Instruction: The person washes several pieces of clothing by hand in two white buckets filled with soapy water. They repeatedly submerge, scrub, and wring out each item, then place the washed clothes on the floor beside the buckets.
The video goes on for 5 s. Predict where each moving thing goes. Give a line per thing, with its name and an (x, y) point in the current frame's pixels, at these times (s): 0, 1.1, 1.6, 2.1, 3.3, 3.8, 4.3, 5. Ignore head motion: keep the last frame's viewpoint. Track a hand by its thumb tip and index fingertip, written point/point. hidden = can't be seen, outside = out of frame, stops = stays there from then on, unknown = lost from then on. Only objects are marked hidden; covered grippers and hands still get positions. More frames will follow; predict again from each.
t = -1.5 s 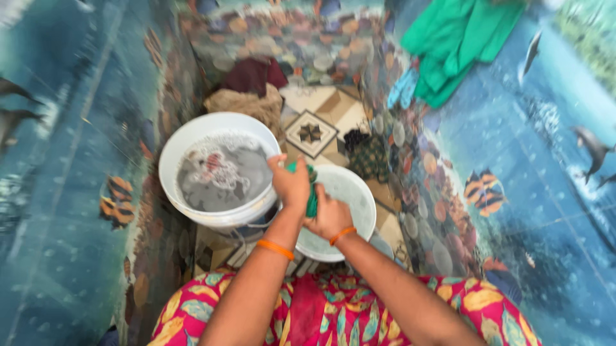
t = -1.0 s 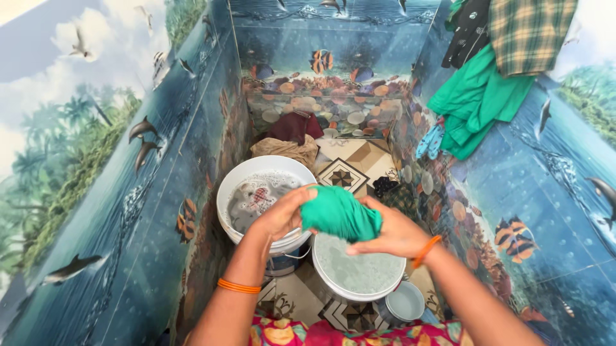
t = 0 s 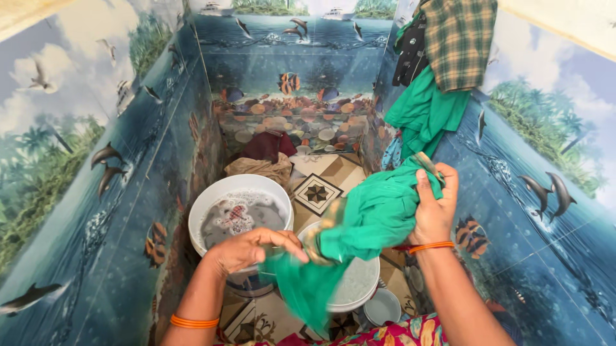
green garment: (366, 223) (326, 239) (517, 166) hidden hidden hidden (415, 95) (415, 95)
red and white checked cloth: (236, 215) (236, 215) hidden hidden hidden (285, 160) (346, 218) (345, 258)
left hand: (266, 250)/(292, 240) (300, 193)/(298, 173) (250, 201)/(249, 192) (240, 201)/(239, 195) (228, 203)/(229, 199) (229, 203)/(229, 200) (244, 209)/(243, 210) (256, 243)/(245, 230)
right hand: (418, 171)/(428, 166) (351, 247)/(367, 192) (517, 98)/(562, 73) unknown

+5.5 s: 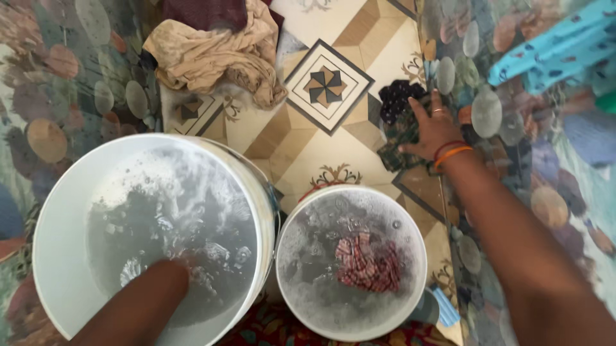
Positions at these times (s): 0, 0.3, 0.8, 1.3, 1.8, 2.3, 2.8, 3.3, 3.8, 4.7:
red and white checked cloth: (368, 263) (368, 263) (368, 263) (368, 263) (368, 263) (368, 263) (337, 228) (351, 233) (351, 205) (326, 258)
green plaid cloth: (404, 146) (397, 154) (431, 194) outside (112, 333) (167, 239) (167, 231) stops
black dotted cloth: (398, 98) (400, 101) (410, 144) (571, 185) (166, 259) (105, 271) stops
blue checked cloth: hidden hidden hidden hidden (75, 255) (113, 246) stops
left hand: (207, 277)/(205, 262) (215, 274)/(218, 264) (201, 252)/(219, 237) (309, 288)/(297, 266) (75, 226)/(124, 200) (214, 257)/(198, 214) (236, 248)/(221, 234) (259, 236)/(236, 215) (270, 236)/(252, 227) (271, 240)/(248, 240)
right hand: (401, 149)/(408, 96) (409, 171)/(395, 114) (433, 188)/(438, 147) (586, 322)/outside outside (285, 199)/(283, 190) (338, 242)/(322, 223) (370, 186)/(362, 177) (338, 250)/(335, 235) (323, 234)/(320, 218)

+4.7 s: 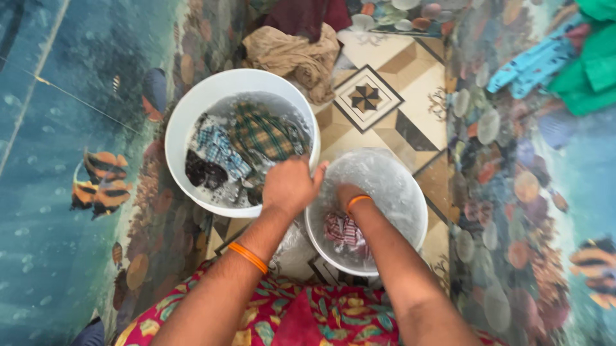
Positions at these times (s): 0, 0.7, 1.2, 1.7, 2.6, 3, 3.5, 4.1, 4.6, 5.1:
red and white checked cloth: (344, 231) (354, 222) (416, 257) (379, 186) (412, 221) (442, 295) (448, 284) (454, 272) (421, 332) outside
beige sock: hidden (378, 243) (419, 191) (400, 155) (396, 207) (393, 242) (399, 171) (478, 193) (425, 180) (396, 173)
left hand: (325, 165)/(304, 170) (332, 165)/(310, 163) (398, 252)/(391, 190) (366, 158)/(375, 127) (409, 172)/(413, 171) (418, 214)/(451, 175) (406, 184)/(394, 157) (430, 152)/(437, 110) (475, 244)/(521, 205) (393, 178)/(387, 154)
right hand: (344, 212)/(342, 201) (370, 217)/(373, 208) (434, 222)/(439, 168) (421, 189)/(417, 166) (396, 212)/(379, 200) (431, 257)/(378, 250) (359, 219)/(366, 216) (439, 217)/(405, 206) (381, 279)/(368, 273) (355, 213)/(369, 196)

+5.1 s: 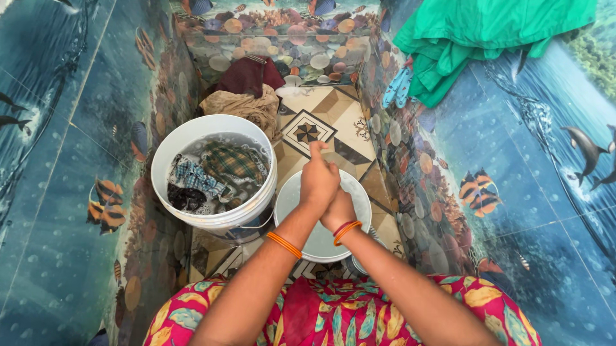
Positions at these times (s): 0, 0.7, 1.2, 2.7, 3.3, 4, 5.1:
red and white checked cloth: (335, 192) (333, 184) hidden (293, 174) (285, 172) (326, 204) (290, 177)
beige sock: (333, 161) (334, 232) (314, 210) (327, 172) (356, 150) (324, 163) (400, 165)
left hand: (331, 164)/(323, 149) (336, 168)/(374, 139) (340, 169)/(342, 150) (294, 167)/(309, 162) (276, 181)/(286, 151) (311, 209)/(330, 155) (279, 164)/(278, 158)
right hand: (313, 198)/(321, 185) (345, 211)/(310, 222) (304, 199)/(306, 200) (311, 184)/(314, 173) (410, 122)/(392, 108) (340, 148)/(331, 153) (436, 125)/(415, 135)

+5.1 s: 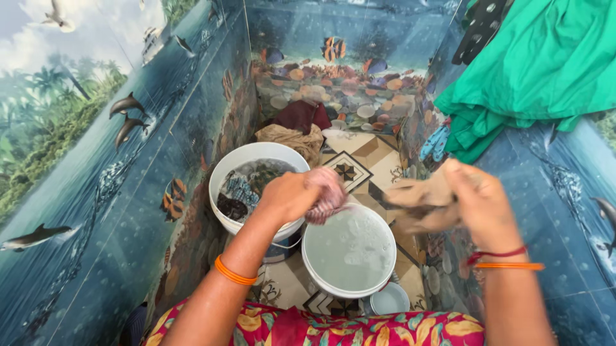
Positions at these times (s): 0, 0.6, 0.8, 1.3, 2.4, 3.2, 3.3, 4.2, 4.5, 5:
red and white checked cloth: (325, 194) (365, 192) (354, 223) (393, 203) hidden hidden hidden hidden (549, 70) (549, 70)
beige sock: (425, 200) (386, 193) (375, 181) (414, 226) hidden hidden hidden hidden hidden hidden
blue checked cloth: (242, 189) (242, 189) (242, 189) (242, 189) (242, 189) hidden hidden (380, 144) (350, 229) (334, 248)
left hand: (318, 181)/(318, 177) (379, 219)/(379, 161) (373, 208)/(370, 184) (388, 213)/(398, 188) (243, 158)/(243, 141) (256, 151)/(253, 138) (255, 153)/(252, 140) (327, 162)/(314, 159) (363, 201)/(356, 193) (341, 188)/(331, 158)
right hand: (461, 169)/(441, 175) (395, 187)/(379, 182) (379, 196)/(376, 183) (330, 236)/(344, 198) unknown

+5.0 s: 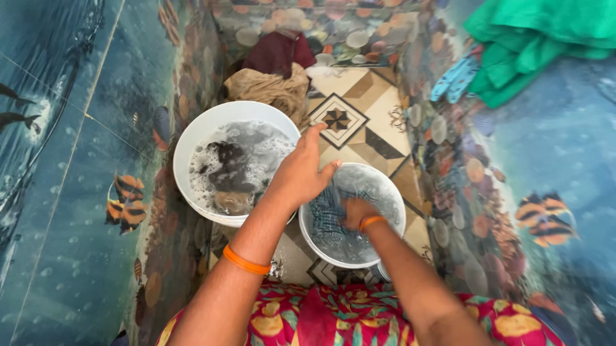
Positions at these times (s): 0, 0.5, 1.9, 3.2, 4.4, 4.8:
blue checked cloth: (332, 216) (351, 229) (408, 158) (387, 189) (380, 180) (386, 250)
left hand: (338, 163)/(321, 123) (317, 163)/(309, 133) (377, 191)/(380, 175) (384, 168)/(389, 170) (358, 121)/(370, 129) (422, 204)/(460, 191)
right hand: (338, 220)/(340, 201) (348, 207)/(351, 203) (471, 140)/(462, 132) (381, 207)/(364, 207) (363, 191)/(364, 204) (393, 250)/(378, 265)

